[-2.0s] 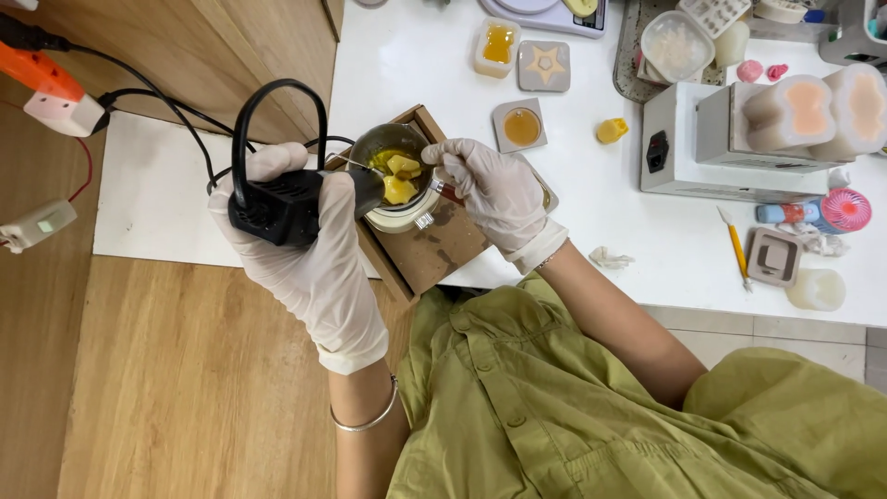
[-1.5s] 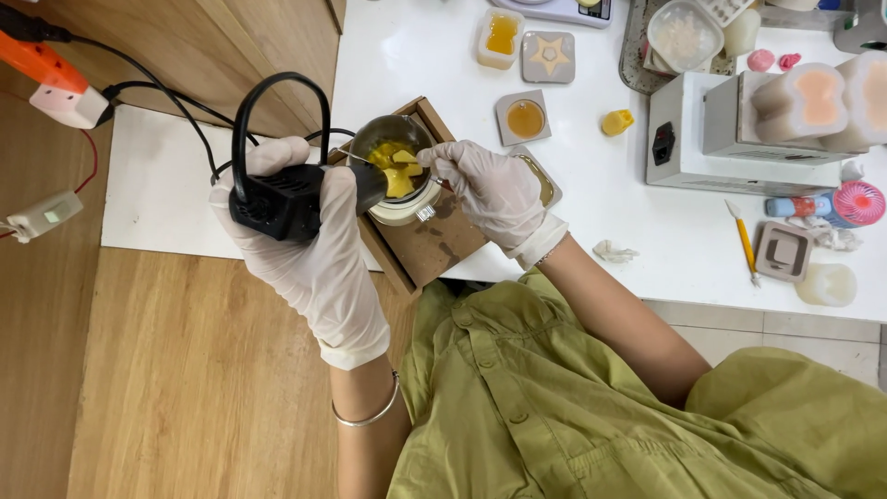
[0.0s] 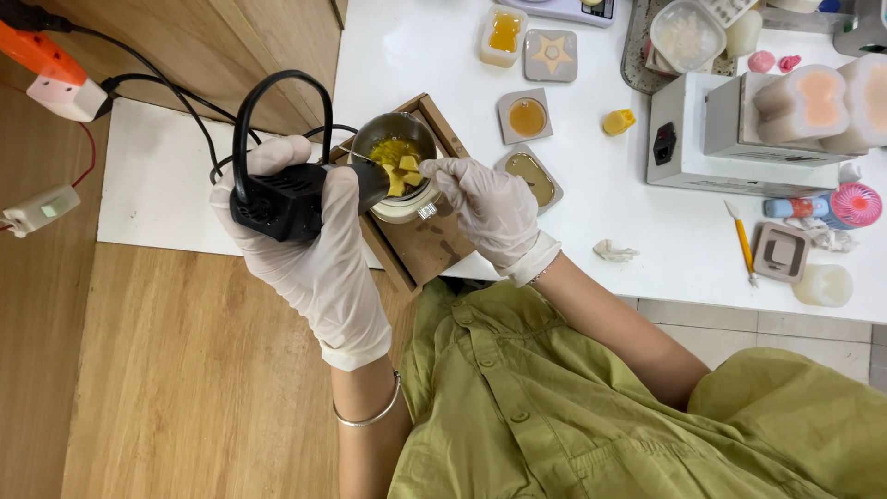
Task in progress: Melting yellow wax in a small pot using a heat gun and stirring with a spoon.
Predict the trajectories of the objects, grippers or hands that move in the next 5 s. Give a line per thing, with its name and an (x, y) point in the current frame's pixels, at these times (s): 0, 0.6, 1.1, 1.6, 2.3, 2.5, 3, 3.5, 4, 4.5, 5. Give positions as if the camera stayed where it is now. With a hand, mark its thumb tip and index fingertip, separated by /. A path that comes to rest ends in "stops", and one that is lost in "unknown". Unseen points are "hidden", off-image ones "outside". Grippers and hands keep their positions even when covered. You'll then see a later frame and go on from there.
long gold stirring spoon: (416, 171) (421, 165) (425, 158) (419, 174) (407, 183) (406, 170) (410, 157) (409, 165) (415, 151) (431, 145) (432, 145)
left hand: (223, 185)/(242, 201) (227, 183)/(242, 201) (250, 182)/(243, 187) (224, 187)/(237, 201) (223, 193)/(232, 193) (297, 181)/(254, 166) (247, 191)/(233, 182) (289, 188)/(249, 173) (320, 167)/(252, 151) (307, 175)/(260, 161) (259, 174)/(256, 167)
right hand: (440, 176)/(432, 164) (441, 170)/(437, 157) (448, 173)/(435, 157) (458, 185)/(434, 166) (430, 191)/(427, 187) (427, 190)/(418, 178) (429, 178)/(421, 158) (427, 182)/(422, 168) (439, 172)/(430, 152) (457, 165)/(447, 148) (459, 171)/(445, 147)

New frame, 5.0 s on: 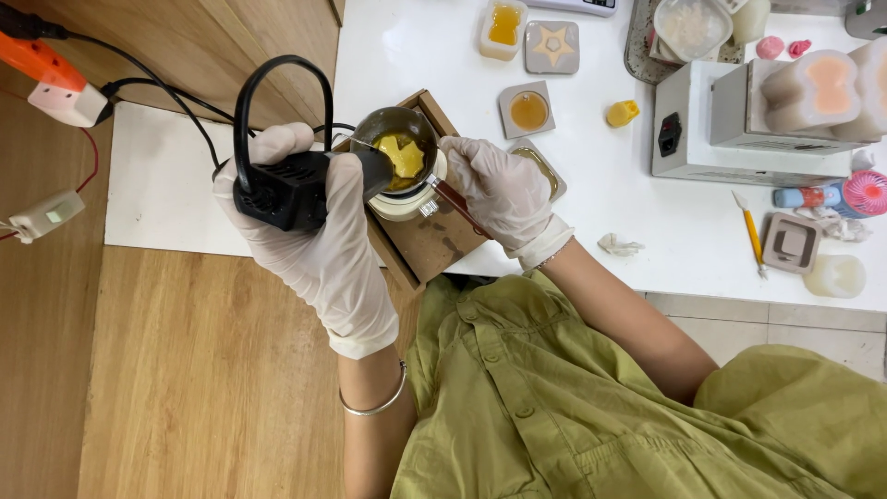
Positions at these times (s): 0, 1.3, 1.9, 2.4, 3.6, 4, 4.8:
black heat gun: (302, 187) (291, 191) (289, 191) (288, 189) (293, 184) (290, 186) (310, 142)
left hand: (255, 176)/(253, 169) (231, 179)/(243, 183) (252, 177)/(238, 179) (233, 178)/(235, 178) (229, 166)/(251, 165) (207, 183)/(224, 195) (322, 113)/(284, 108)
right hand: (459, 168)/(445, 144) (456, 115)/(443, 134) (467, 111)/(450, 125) (460, 109)/(443, 129) (463, 120)/(448, 139) (468, 110)/(453, 129) (479, 115)/(458, 129)

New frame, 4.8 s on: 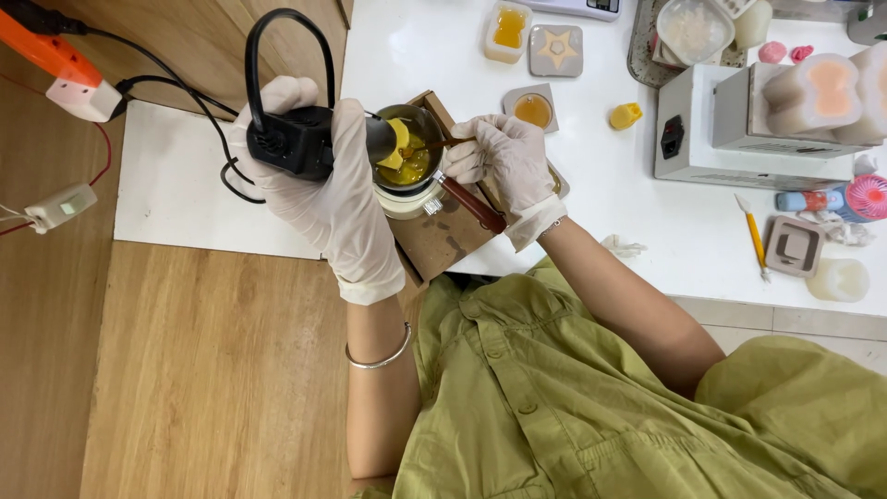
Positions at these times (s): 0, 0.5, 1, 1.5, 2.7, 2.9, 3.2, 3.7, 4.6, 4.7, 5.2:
black heat gun: (315, 141) (311, 134) (319, 120) (326, 111) (307, 100) (295, 98) (296, 94) (295, 93) (298, 86) (301, 85) (309, 77)
left hand: (327, 113)/(291, 108) (349, 96)/(296, 95) (359, 80)/(304, 74) (369, 72)/(313, 64) (366, 64)/(303, 39) (357, 63)/(287, 39) (359, 57)/(291, 35) (358, 59)/(295, 33) (366, 52)/(302, 25) (370, 52)/(305, 28) (381, 46)/(315, 22)
right hand: (482, 118)/(460, 132) (481, 117)/(460, 131) (479, 115)/(457, 129) (476, 114)/(454, 129) (465, 127)/(447, 144) stops

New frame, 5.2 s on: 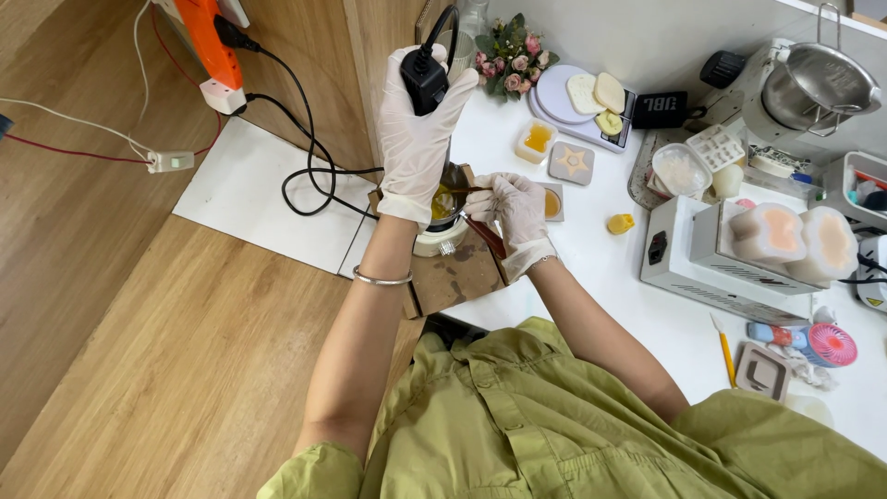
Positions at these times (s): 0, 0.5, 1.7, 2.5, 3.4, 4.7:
black heat gun: (425, 86) (426, 87) (423, 88) (401, 135) (270, 283) (247, 314)
left hand: (473, 79)/(441, 58) (474, 79)/(443, 59) (469, 78)/(438, 56) (410, 100)/(393, 82) (326, 314)/(316, 279) (525, 243)/(533, 235)
right hand: (497, 175)/(481, 182) (496, 173)/(480, 180) (498, 170)/(483, 178) (521, 169)/(504, 176) (475, 191)/(466, 185) (473, 200)/(479, 202)

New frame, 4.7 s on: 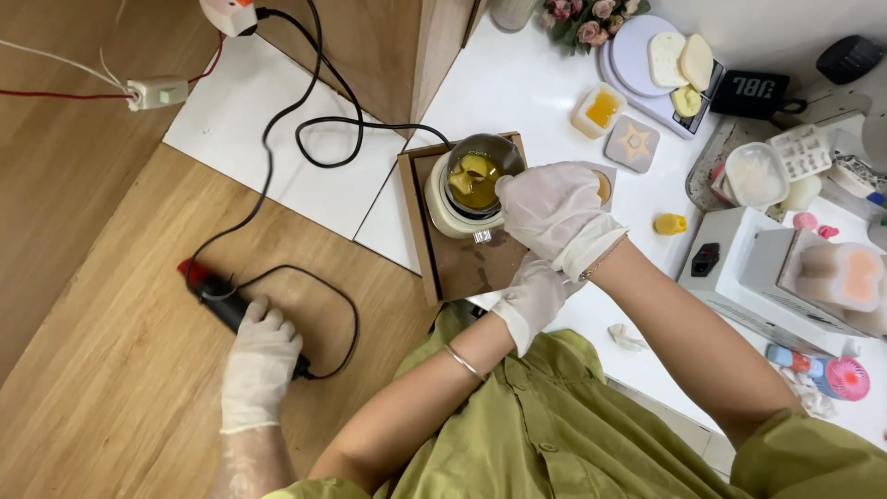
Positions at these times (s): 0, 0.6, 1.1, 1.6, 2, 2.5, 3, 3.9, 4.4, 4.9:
long gold stirring spoon: hidden hidden hidden (516, 179) (534, 188) (522, 212) stops
yellow-handled craft knife: (738, 381) (738, 381) (738, 381) (738, 381) (738, 381) hidden hidden hidden (616, 332) (387, 312)
left hand: (561, 246)/(569, 233) (562, 240)/(576, 244) (560, 233)/(576, 249) (551, 232)/(572, 247) (564, 267)/(553, 273) (580, 367)/(530, 381) (722, 374)/(690, 361) (590, 399)/(557, 402) (420, 375)/(402, 385) (336, 334)/(329, 342)
right hand: (521, 205)/(527, 207) (510, 187)/(520, 192) (502, 186)/(511, 189) (540, 190)/(547, 190) (562, 201)/(565, 190) (555, 240)/(544, 218) (736, 318)/(714, 312) (765, 367)/(762, 377) (619, 342)/(616, 327) (387, 328)/(384, 312)

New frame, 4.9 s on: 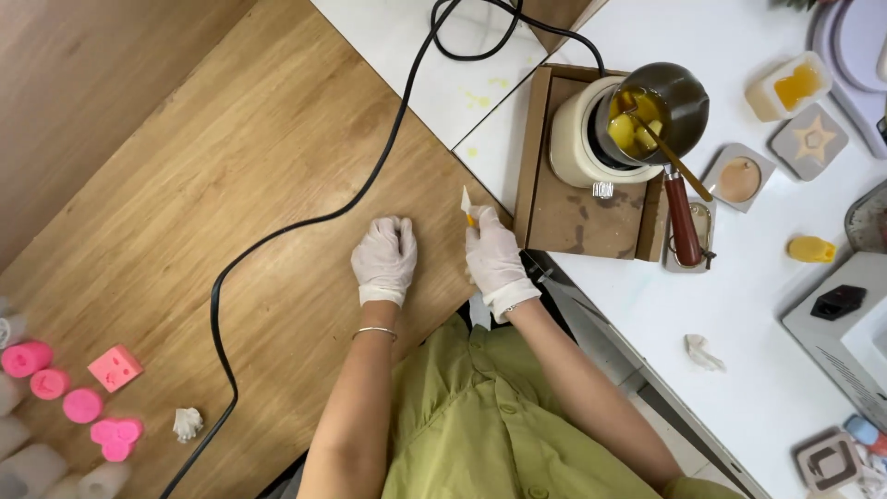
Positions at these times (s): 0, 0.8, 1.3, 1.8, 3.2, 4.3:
yellow-handled craft knife: (471, 218) (460, 191) (453, 186) (436, 179) (668, 179) (638, 166)
left hand: (410, 221)/(399, 227) (410, 223)/(399, 231) (411, 224)/(399, 231) (412, 224)/(401, 232) (659, 242)/(662, 225) (656, 250)/(668, 246)
right hand: (467, 233)/(467, 216) (463, 199)/(460, 190) (454, 194)/(448, 190) (444, 188)/(438, 183) (667, 209)/(671, 190) (639, 205)/(641, 176)

